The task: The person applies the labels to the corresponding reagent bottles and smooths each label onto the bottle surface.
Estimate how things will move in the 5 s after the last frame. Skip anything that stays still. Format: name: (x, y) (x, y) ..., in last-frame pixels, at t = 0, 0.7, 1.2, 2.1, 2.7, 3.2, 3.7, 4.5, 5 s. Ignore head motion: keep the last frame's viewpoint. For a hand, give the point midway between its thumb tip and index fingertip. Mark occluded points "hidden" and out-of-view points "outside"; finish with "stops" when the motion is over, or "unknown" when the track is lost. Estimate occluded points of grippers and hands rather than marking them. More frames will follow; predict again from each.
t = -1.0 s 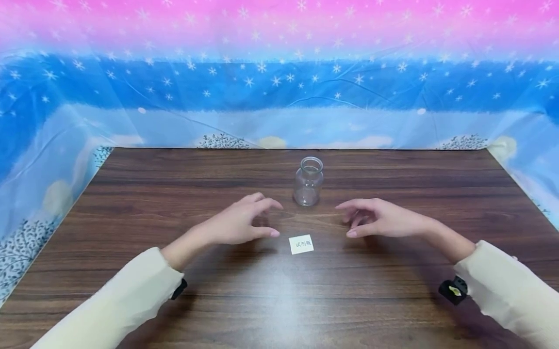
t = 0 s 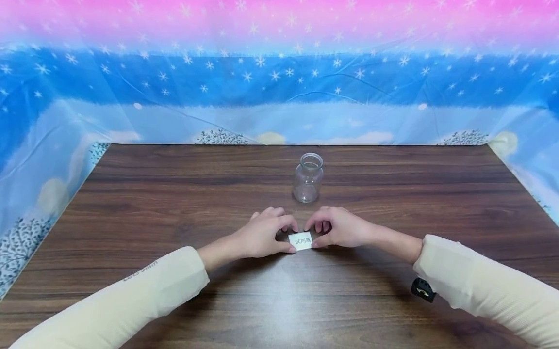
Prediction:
white handwritten sticker label: (300, 241) (302, 240) (301, 240) (301, 239) (306, 215) (311, 216) stops
left hand: (290, 239) (291, 238) (290, 236) (289, 235) (288, 213) (292, 216) (293, 216) (298, 213) (303, 215)
right hand: (303, 235) (303, 235) (304, 236) (302, 235) (307, 214) (311, 215) (313, 215) (307, 217) (307, 218)

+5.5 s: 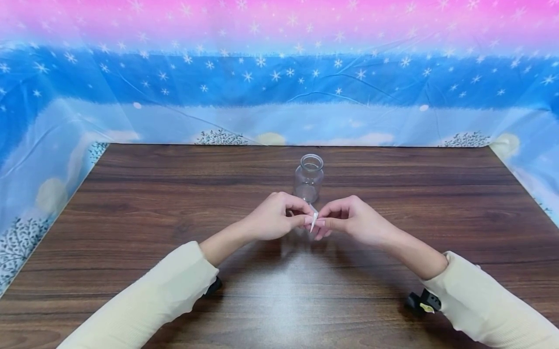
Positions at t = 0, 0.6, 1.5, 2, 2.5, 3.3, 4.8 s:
white handwritten sticker label: (314, 221) (316, 221) (333, 224) (332, 220) (322, 213) (316, 208) (312, 200)
blank white label backing paper: hidden (313, 223) (301, 232) (305, 239) stops
left hand: (307, 220) (304, 219) (285, 228) (289, 217) (304, 211) (306, 207) (295, 198)
right hand: (309, 222) (311, 222) (335, 225) (335, 222) (325, 216) (317, 209) (313, 204)

